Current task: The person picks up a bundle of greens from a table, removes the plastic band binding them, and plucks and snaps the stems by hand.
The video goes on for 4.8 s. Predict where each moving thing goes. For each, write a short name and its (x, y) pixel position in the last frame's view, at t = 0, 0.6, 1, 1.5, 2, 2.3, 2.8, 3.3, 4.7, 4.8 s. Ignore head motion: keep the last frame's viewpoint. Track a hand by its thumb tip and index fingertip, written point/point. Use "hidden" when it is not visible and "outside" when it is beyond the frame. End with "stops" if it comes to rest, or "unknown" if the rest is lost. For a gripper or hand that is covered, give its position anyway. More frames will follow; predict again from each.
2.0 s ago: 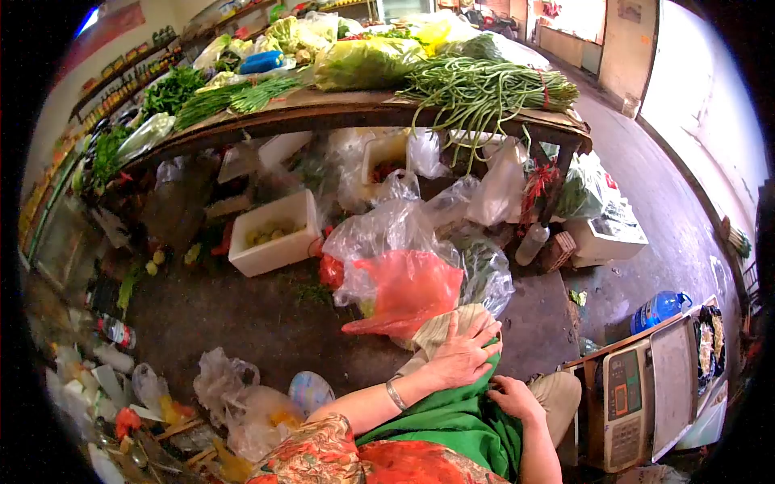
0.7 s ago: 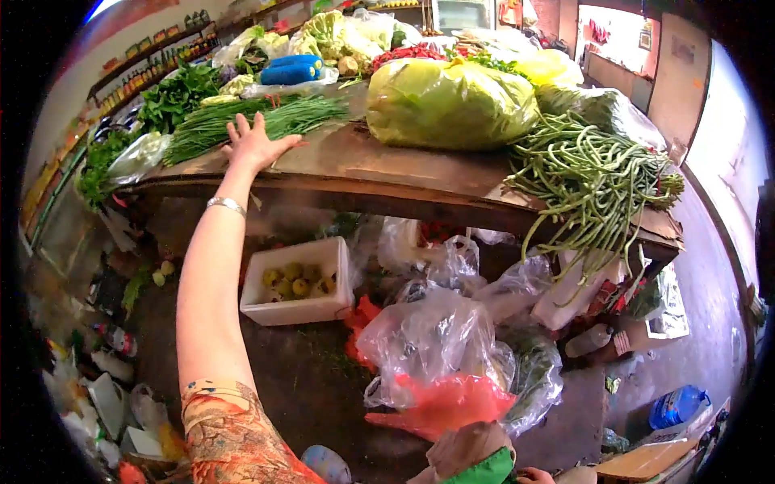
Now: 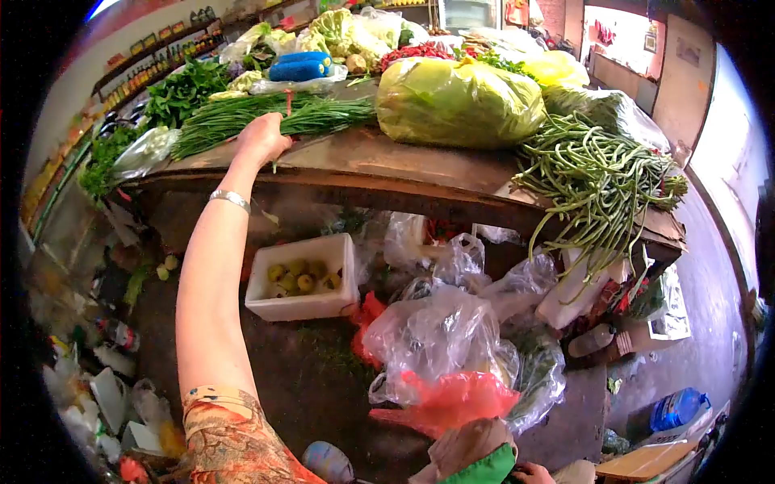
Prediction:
large bundle of green chives: (303, 117) (341, 151) (580, 441) hidden hidden hidden (662, 423) (644, 418) (621, 423) (621, 419)
red plastic band: (288, 103) (448, 363) outside hidden hidden outside (664, 451) (651, 430) (617, 430) (619, 427)
left hand: (287, 140)/(279, 124) (334, 222)/(336, 185) outside/(559, 476) unknown
right hand: (517, 473)/(517, 467) (548, 431)/(546, 409) (563, 469)/(548, 460) unknown

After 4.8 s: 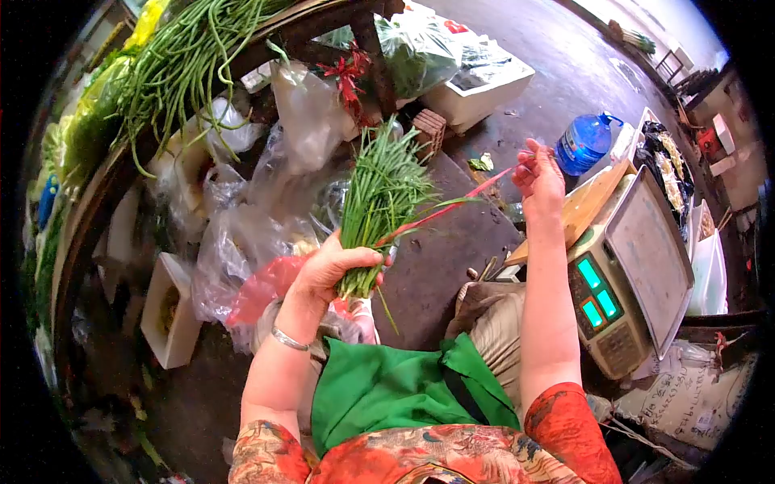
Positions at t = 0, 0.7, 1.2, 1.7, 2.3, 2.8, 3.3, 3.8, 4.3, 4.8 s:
large bundle of green chives: (378, 208) (342, 188) (400, 266) (425, 223) (394, 233) (407, 241) (371, 233) (381, 232) (385, 230) (400, 239)
small bunch of chive stems: hidden hidden hidden hidden hidden hidden (464, 193) (435, 225) (458, 216) (472, 213)
left hand: (381, 257)/(386, 233) (367, 223)/(356, 194) (415, 278)/(416, 254) (401, 242)/(391, 193) (402, 217)/(420, 194) (422, 240)/(432, 222) (386, 220)/(387, 211) (407, 217)/(406, 199) (408, 224)/(407, 207) (422, 237)/(425, 219)
right hand: (543, 148)/(529, 143) (462, 216)/(454, 164) (426, 264)/(386, 230) (407, 234)/(402, 207) (416, 259)/(405, 234) (440, 192)/(435, 189) (504, 158)/(499, 161) (435, 205)/(430, 208) (457, 191)/(454, 188) (441, 196)/(440, 200)

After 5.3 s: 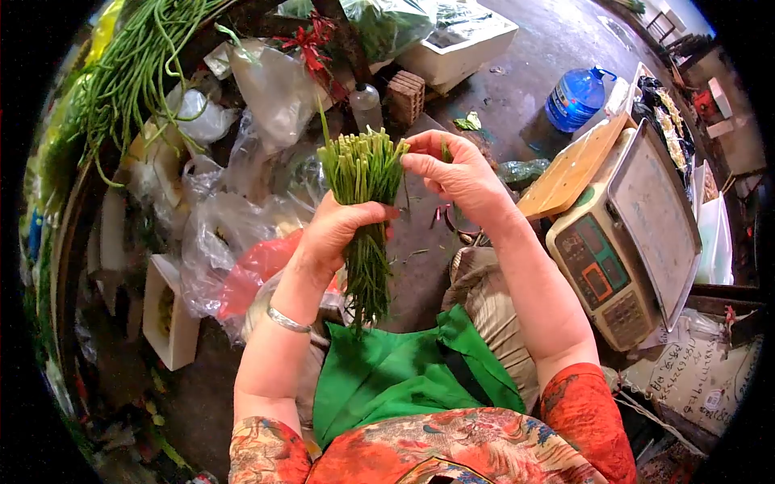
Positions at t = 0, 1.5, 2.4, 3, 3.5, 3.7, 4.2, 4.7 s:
small bunch of chive stems: (448, 175) (458, 184) (460, 183) (448, 189) (453, 188) (454, 187) (449, 189) (450, 193)
left hand: (385, 209)/(384, 189) (388, 204)/(390, 186) (373, 192)/(379, 174) (377, 196)/(397, 185) (382, 197)/(387, 179) (380, 197)/(378, 178) (384, 201)/(379, 178) (390, 212)/(400, 189)
right hand: (407, 156)/(409, 155) (417, 142)/(420, 140) (454, 126)/(454, 127) (403, 154)/(404, 153) (415, 149)/(406, 159) (417, 140)/(406, 149) (408, 156)/(403, 161) (410, 150)/(407, 153)

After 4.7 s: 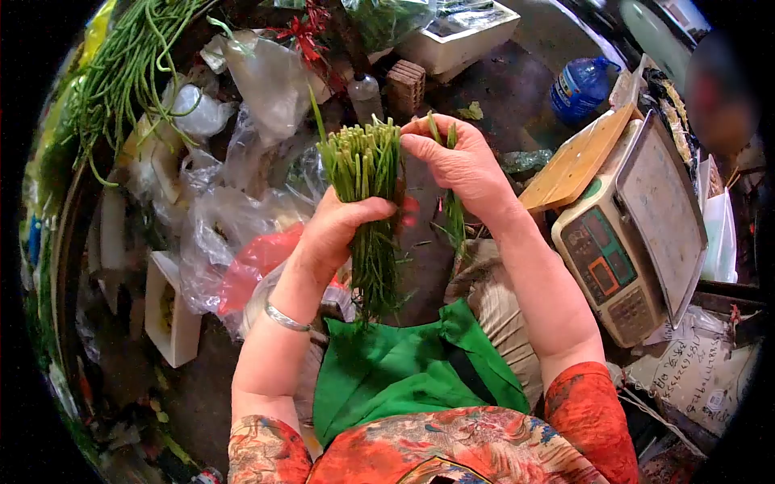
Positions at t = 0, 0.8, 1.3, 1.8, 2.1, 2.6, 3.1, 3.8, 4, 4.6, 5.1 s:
large bundle of green chives: (369, 211) (355, 204) (354, 202) (363, 206) (375, 210) (359, 203) (359, 207) (357, 202) (351, 203) (353, 205) (367, 209)
small bunch of chive stems: (452, 184) (464, 160) (470, 172) (472, 163) (459, 183) (469, 178) (483, 170) (468, 178) (477, 162) (457, 176) (439, 175)
left hand: (388, 205)/(399, 180) (376, 189)/(374, 174) (372, 187)/(377, 171) (378, 197)/(392, 177) (393, 211)/(408, 183) (377, 192)/(377, 180) (381, 195)/(379, 183) (379, 195)/(380, 185) (373, 190)/(369, 176) (369, 186)/(374, 171) (375, 194)/(395, 176)
right hand: (409, 140)/(406, 142) (424, 155)/(430, 147) (469, 94)/(454, 115) (433, 122)/(428, 115) (414, 137)/(413, 140) (430, 122)/(434, 132) (441, 124)/(444, 126) (436, 121)/(434, 127) (434, 155)/(441, 151) (447, 107)/(440, 127) (420, 127)/(409, 138)

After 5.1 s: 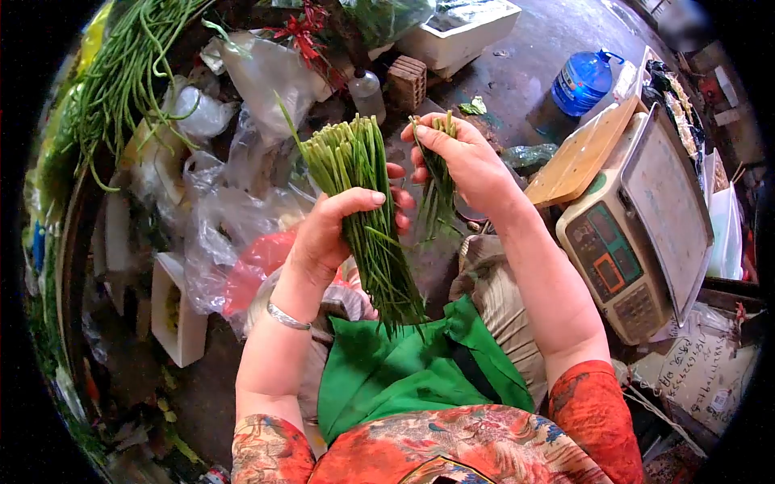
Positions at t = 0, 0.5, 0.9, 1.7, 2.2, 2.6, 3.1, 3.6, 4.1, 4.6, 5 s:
large bundle of green chives: (367, 208) (367, 206) (356, 203) (363, 204) (367, 206) (357, 201) (355, 202) (343, 202) (370, 213) (360, 205) (351, 204)
small bunch of chive stems: (440, 172) (457, 180) (460, 180) (443, 178) (457, 180) (463, 177) (465, 175) (470, 144) (444, 192) (455, 184) (462, 182)
left hand: (375, 193)/(395, 173) (371, 189)/(391, 163) (375, 186)/(374, 168) (378, 190)/(383, 176) (386, 193)/(390, 177) (379, 188)/(374, 171) (377, 188)/(371, 171) (362, 184)/(363, 169) (389, 207)/(407, 186) (378, 184)/(384, 168) (371, 182)/(370, 168)
right hand: (419, 124)/(409, 135) (413, 135)/(421, 138) (409, 140)/(412, 145) (412, 122)/(408, 146) (407, 137)/(407, 139) (416, 136)/(411, 131) (423, 135)/(416, 114) (506, 76)/(490, 85) (392, 158)/(386, 154) (410, 146)/(403, 145) (414, 142)/(417, 150)

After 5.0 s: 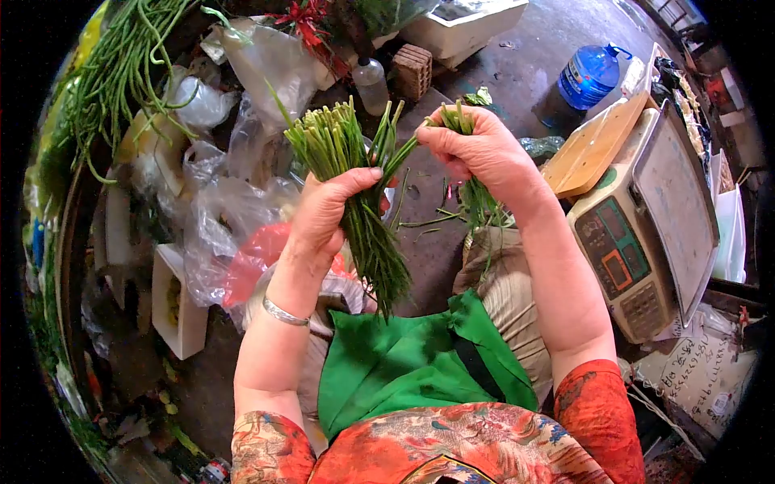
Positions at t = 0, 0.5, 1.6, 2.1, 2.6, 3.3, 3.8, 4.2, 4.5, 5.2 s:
large bundle of green chives: (355, 194) (359, 193) (332, 189) (365, 191) (339, 186) (362, 183) (361, 181) (355, 183) (353, 190) (363, 192)
small bunch of chive stems: (472, 172) (461, 150) (490, 123) (442, 169) (459, 138) (436, 160) (440, 182) (455, 164) (487, 131) (470, 177)
left hand: (377, 170)/(375, 157) (381, 179)/(380, 164) (347, 160)/(344, 152) (386, 172)/(387, 157) (353, 163)/(366, 153) (393, 169)/(388, 151) (391, 168)/(386, 154) (382, 170)/(374, 153) (374, 177)/(375, 155) (382, 178)/(395, 149)
right hand: (422, 129)/(426, 138) (413, 139)/(412, 135) (472, 105)/(484, 104) (409, 118)/(401, 134) (490, 68)/(467, 87) (440, 100)/(426, 135) (407, 152)/(391, 159) (416, 177)/(401, 139) (454, 123)/(459, 108) (419, 134)/(422, 140)

